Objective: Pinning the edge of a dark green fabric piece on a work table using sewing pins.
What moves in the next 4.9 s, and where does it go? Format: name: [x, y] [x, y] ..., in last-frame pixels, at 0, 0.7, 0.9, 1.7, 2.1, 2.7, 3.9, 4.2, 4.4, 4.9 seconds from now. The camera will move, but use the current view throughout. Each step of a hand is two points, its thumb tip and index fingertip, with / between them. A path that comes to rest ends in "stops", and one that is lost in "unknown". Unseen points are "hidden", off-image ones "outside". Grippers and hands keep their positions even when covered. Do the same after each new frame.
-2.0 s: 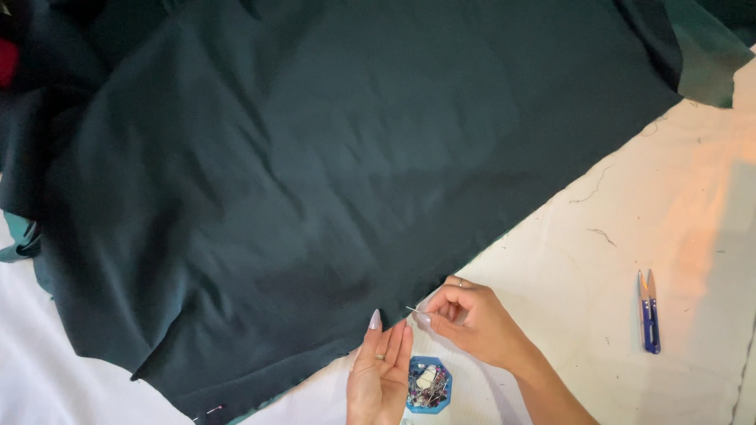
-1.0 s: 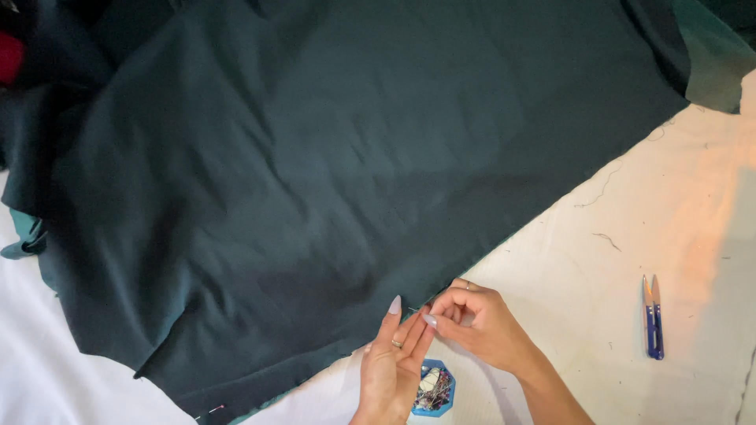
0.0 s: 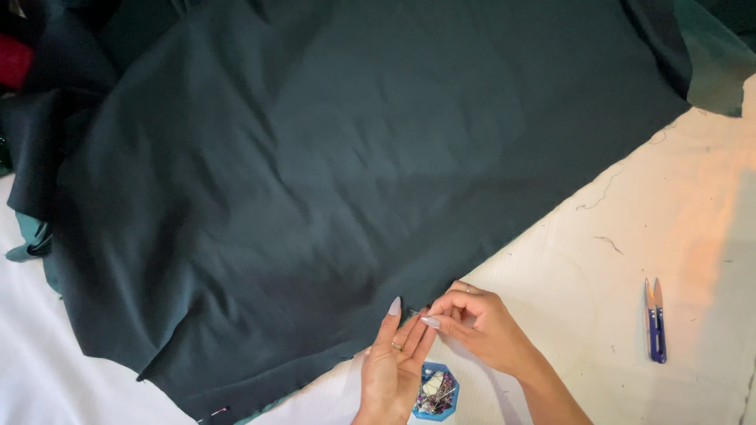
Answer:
dark green fabric piece: [343, 171] [340, 170] [341, 169] [341, 171] [342, 171] [324, 191] stops
blue octagonal pin container: [433, 392] [433, 392] [433, 392] [433, 392] [433, 392] [424, 391] hidden hidden outside outside
left hand: [393, 309]/[403, 302] [390, 307]/[399, 299] [390, 308]/[398, 301] [404, 308]/[418, 304] [405, 304]/[420, 309] outside/[402, 407] [376, 420]/[328, 354] [376, 420]/[335, 356] stops
right hand: [430, 318]/[425, 318] [427, 315]/[422, 312] [424, 316]/[419, 313] [437, 318]/[440, 314] [426, 319]/[425, 314] [442, 413]/[438, 383] [393, 411]/[382, 407] [407, 409]/[397, 400] [433, 373]/[422, 363] [386, 308]/[380, 301]

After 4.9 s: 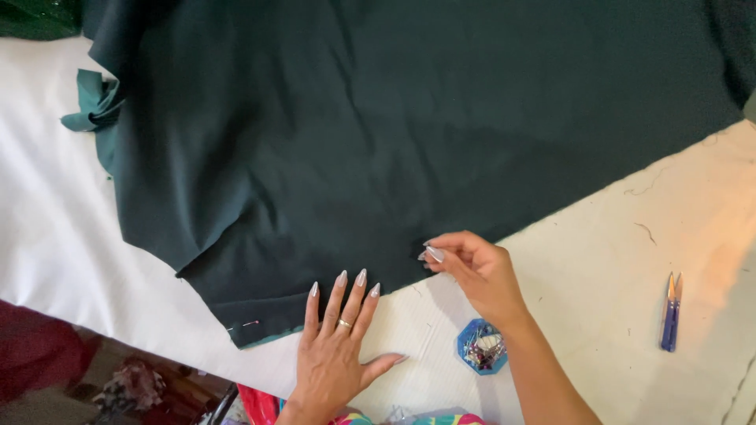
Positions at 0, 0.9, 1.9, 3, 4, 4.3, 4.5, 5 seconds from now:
sewing pin: [428, 250] [385, 288] [383, 294] stops
left hand: [407, 354]/[379, 286] [405, 367]/[379, 295] [404, 369]/[377, 300] [408, 371]/[381, 296] [408, 367]/[381, 297] [408, 366]/[382, 297] [403, 377]/[374, 315] [252, 381]/[261, 343]
right hand: [436, 250]/[428, 243] [395, 288]/[391, 284] [396, 314]/[394, 313] [393, 304]/[395, 300] [386, 311]/[400, 299] stops

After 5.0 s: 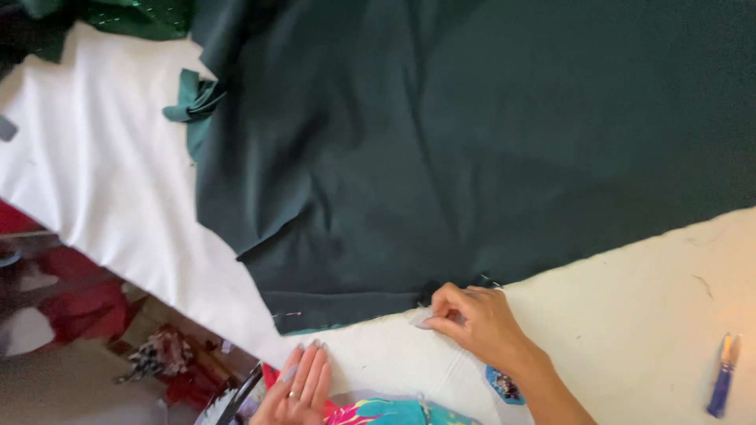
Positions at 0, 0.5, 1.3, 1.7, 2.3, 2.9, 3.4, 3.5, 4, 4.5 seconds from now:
left hand: [291, 368]/[302, 335] [291, 354]/[297, 340] [330, 325]/[353, 319] [376, 314]/[379, 311] [392, 312]/[392, 319] [402, 302]/[418, 312] [416, 295]/[421, 309] [422, 298]/[424, 312] [422, 297]/[427, 314] [412, 293]/[423, 306]

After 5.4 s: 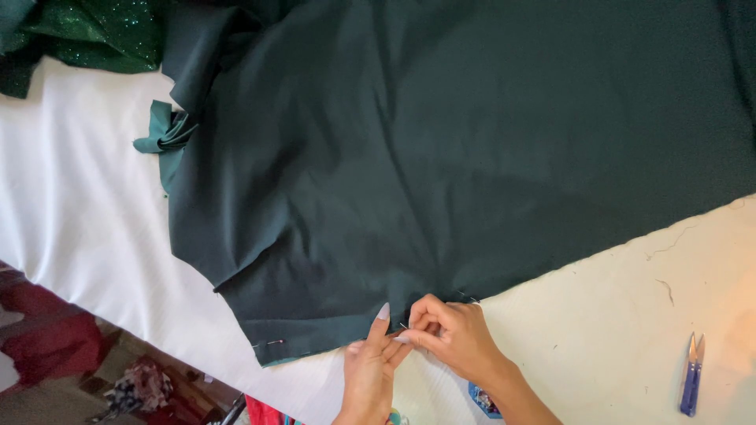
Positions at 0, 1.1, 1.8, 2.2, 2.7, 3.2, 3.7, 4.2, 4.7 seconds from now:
left hand: [387, 308]/[400, 334] [361, 333]/[399, 340] [387, 395]/[357, 328] [425, 399]/[410, 321] [477, 382]/[471, 295] [474, 374]/[470, 293] [475, 372]/[474, 294] [485, 373]/[479, 291] [483, 371]/[481, 293]
right hand: [399, 333]/[417, 325] [418, 340]/[425, 331] [403, 326]/[391, 322] [530, 316]/[512, 299] [535, 354]/[529, 331] [482, 314]/[477, 309] [481, 302]/[509, 320] [519, 291]/[531, 296] [488, 273]/[528, 236]

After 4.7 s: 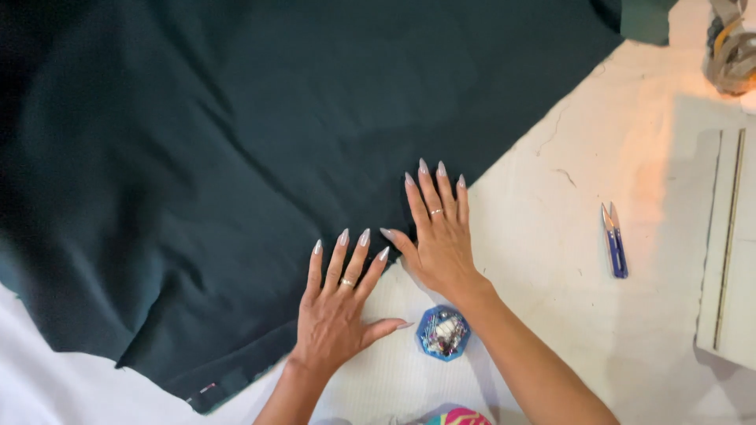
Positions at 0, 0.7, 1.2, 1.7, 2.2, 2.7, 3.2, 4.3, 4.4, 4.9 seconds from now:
ball-headed sewing pin: hidden hidden hidden [421, 291] [396, 265] [387, 268] [433, 273] [435, 303] [426, 299] [404, 305]
left hand: [410, 323]/[384, 250] [409, 328]/[390, 255] [405, 332]/[381, 256] [402, 330]/[369, 252] [416, 422]/[426, 401] [402, 331]/[371, 253] [403, 330]/[376, 254] [392, 295]/[387, 282] [381, 278]/[377, 268] [384, 276]/[373, 266]
right hand: [387, 228]/[407, 177] [450, 337]/[452, 320] [450, 343]/[449, 334] [433, 295]/[425, 280] [400, 270]/[397, 262] [391, 269]/[393, 266] [442, 274]/[440, 276] [436, 309]/[436, 305] [433, 305]/[428, 299] [421, 289]/[408, 273]

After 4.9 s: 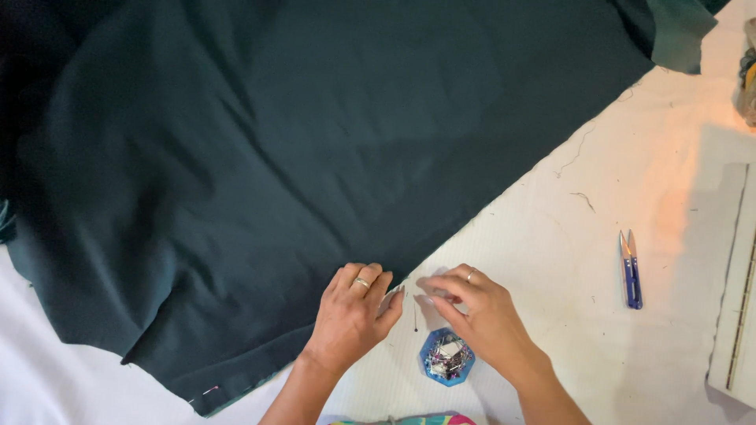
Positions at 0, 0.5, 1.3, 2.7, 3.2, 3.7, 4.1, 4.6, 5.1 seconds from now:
ball-headed sewing pin: [416, 316] [416, 316] [416, 316] hidden hidden [425, 326] [425, 329] [422, 272] [415, 273]
left hand: [399, 288]/[388, 277] [382, 276]/[384, 275] [377, 276]/[380, 278] [423, 304]/[420, 315] [423, 322]/[435, 315] [417, 331]/[425, 327] [423, 333]/[429, 336] [434, 345]/[397, 271] [434, 350]/[407, 275]
right hand: [435, 303]/[422, 286] [424, 291]/[416, 275] [401, 276]/[401, 279] [433, 325]/[441, 315] [440, 321]/[442, 321] [439, 324]/[430, 321] [440, 322]/[431, 316] [437, 280]/[433, 271] [426, 280]/[423, 270]

